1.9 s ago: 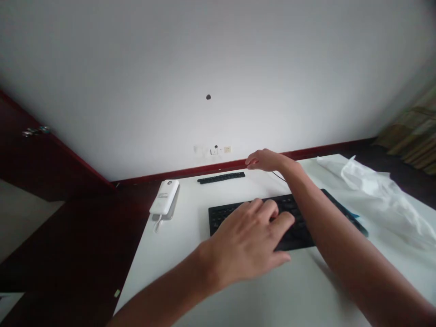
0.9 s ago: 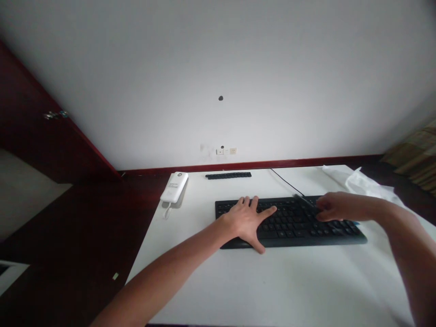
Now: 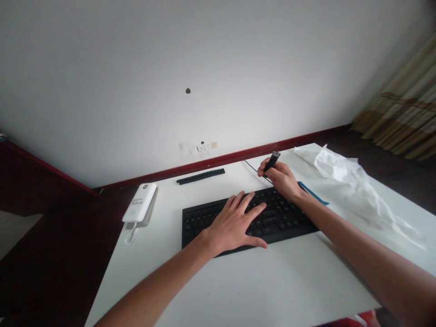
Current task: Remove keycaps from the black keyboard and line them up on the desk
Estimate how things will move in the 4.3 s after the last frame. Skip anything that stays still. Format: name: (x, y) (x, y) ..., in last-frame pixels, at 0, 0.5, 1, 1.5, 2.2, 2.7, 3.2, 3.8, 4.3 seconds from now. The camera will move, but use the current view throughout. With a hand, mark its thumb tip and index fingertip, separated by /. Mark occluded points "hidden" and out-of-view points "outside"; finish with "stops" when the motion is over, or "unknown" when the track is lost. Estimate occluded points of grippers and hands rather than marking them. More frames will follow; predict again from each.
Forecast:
black keycap puller tool: (270, 163) (267, 171) (269, 171) (266, 172) (267, 172) (266, 171) (268, 174) (263, 178) (271, 184)
left hand: (272, 251)/(266, 204) (280, 238)/(271, 204) (281, 238)/(270, 204) (281, 239)/(271, 204) (280, 236)/(270, 204) (279, 234)/(270, 204) (281, 238)/(269, 204) stops
right hand: (263, 171)/(261, 168) (259, 171)/(258, 173) (258, 169)/(265, 177) (255, 168)/(262, 178) (256, 167)/(264, 177) (255, 167)/(262, 176) (258, 182)/(258, 187) (253, 187)/(254, 188) (256, 191)/(260, 196)

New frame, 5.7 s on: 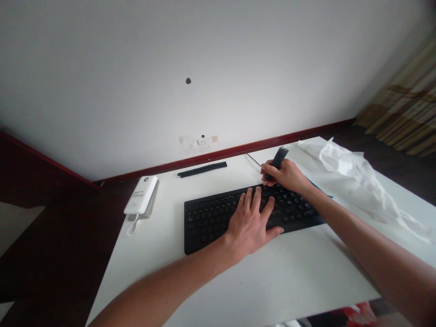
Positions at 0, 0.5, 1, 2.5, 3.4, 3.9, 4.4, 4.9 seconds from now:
black keycap puller tool: (275, 164) (282, 162) (286, 166) (282, 164) (278, 169) (276, 163) (280, 170) (278, 169)
right hand: (260, 166)/(262, 174) (267, 165)/(269, 171) (272, 176)/(270, 178) (265, 173)/(270, 178) (261, 173)/(270, 184) (261, 164)/(268, 178) (263, 178)/(270, 186) (263, 174)/(273, 186)

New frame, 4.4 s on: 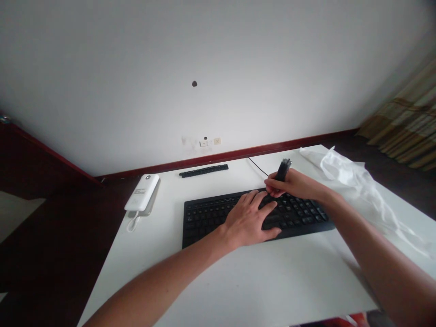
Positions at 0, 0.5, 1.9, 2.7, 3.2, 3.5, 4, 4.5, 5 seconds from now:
black keycap puller tool: (281, 175) (279, 174) (276, 173) (274, 166) (281, 166) (291, 161) (268, 182) (188, 171) (179, 176)
small black keycap: hidden hidden hidden hidden hidden hidden hidden (264, 191) (242, 169)
left hand: (282, 231)/(278, 203) (281, 231)/(277, 203) (281, 231)/(277, 203) (281, 230)/(278, 203) (281, 231)/(277, 203) (274, 210)/(266, 175) (252, 185)/(255, 168) (187, 176)/(190, 185) (174, 179)/(180, 193)
right hand: (264, 182)/(270, 190) (264, 178)/(273, 190) (261, 175)/(270, 186) (258, 171)/(267, 182) (265, 167)/(272, 181) (274, 160)/(275, 170) (252, 190)/(250, 180) (260, 195)/(257, 193) (242, 169)/(240, 167)

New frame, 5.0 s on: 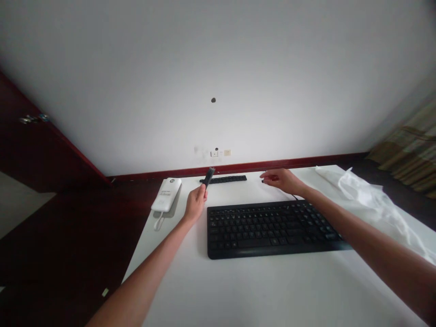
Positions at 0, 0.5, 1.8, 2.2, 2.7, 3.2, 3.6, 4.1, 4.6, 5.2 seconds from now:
small black keycap: (263, 181) (249, 175) stops
small black keycap: hidden hidden hidden hidden (286, 207) (272, 189) (254, 175) stops
right hand: (264, 180)/(261, 179) (252, 177)/(248, 175) (250, 176)/(248, 175) (252, 176)/(249, 172) (287, 210)/(283, 208) (275, 190)/(272, 188) (257, 176)/(253, 175) (257, 176)/(253, 173) stops

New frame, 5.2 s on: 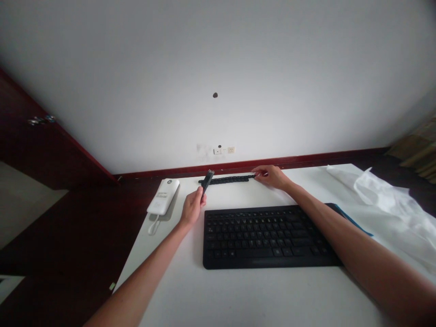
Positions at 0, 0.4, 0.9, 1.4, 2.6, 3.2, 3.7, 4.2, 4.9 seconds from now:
black keycap puller tool: (205, 184) (202, 182) (231, 200) hidden (315, 192) (319, 193) (324, 197) (324, 200) (312, 197)
left hand: (201, 187)/(203, 204) (200, 189)/(204, 197) (231, 219)/(225, 221) (248, 236)/(251, 230) (326, 263)/(300, 218) (326, 263)/(300, 223) (326, 262)/(295, 219) (322, 260)/(295, 218) (321, 257)/(299, 221)
right hand: (256, 177)/(252, 173) (254, 173)/(250, 171) (232, 204)/(225, 200) unknown

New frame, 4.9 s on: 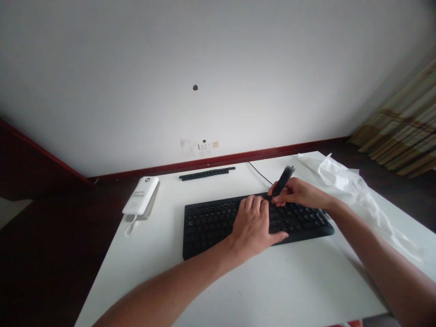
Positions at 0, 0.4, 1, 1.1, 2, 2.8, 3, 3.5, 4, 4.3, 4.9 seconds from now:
black keycap puller tool: (281, 183) (284, 182) (271, 179) (270, 179) (281, 189) (280, 183) (273, 180) (266, 180) (296, 208) (298, 214) (295, 219)
right hand: (274, 200)/(269, 195) (274, 201)/(270, 196) (267, 195)/(266, 194) (266, 194)/(266, 194) (272, 205)/(268, 200) (271, 192)/(268, 193) (265, 190)/(267, 194) (261, 192)/(263, 192) (275, 209)/(275, 203) (279, 212)/(277, 204) (281, 218)/(276, 207)

